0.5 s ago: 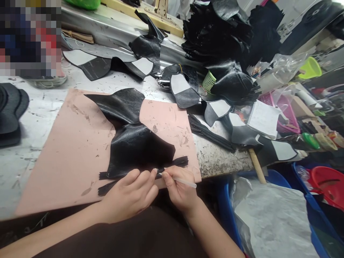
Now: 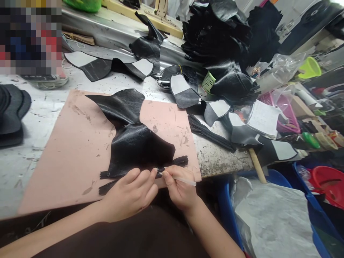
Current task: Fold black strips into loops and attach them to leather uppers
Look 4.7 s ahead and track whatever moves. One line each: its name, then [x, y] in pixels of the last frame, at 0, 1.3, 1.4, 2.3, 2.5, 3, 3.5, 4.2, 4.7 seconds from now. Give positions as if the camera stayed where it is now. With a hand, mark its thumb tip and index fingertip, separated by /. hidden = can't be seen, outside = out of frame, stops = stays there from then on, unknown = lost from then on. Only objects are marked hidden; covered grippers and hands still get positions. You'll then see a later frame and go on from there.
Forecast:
black leather upper: [134, 133] [134, 133] [134, 133] [134, 133] [134, 133] [124, 160] [122, 173] [119, 201] [125, 200]
black strip: hidden hidden hidden hidden [15, 227] hidden [42, 133] [116, 159] [117, 158]
left hand: [151, 185]/[148, 186] [95, 175]/[96, 159] [95, 175]/[95, 159] [51, 227]/[71, 198] outside/[33, 209] unknown
right hand: [167, 172]/[162, 178] [118, 192]/[103, 194] [118, 190]/[102, 194] unknown

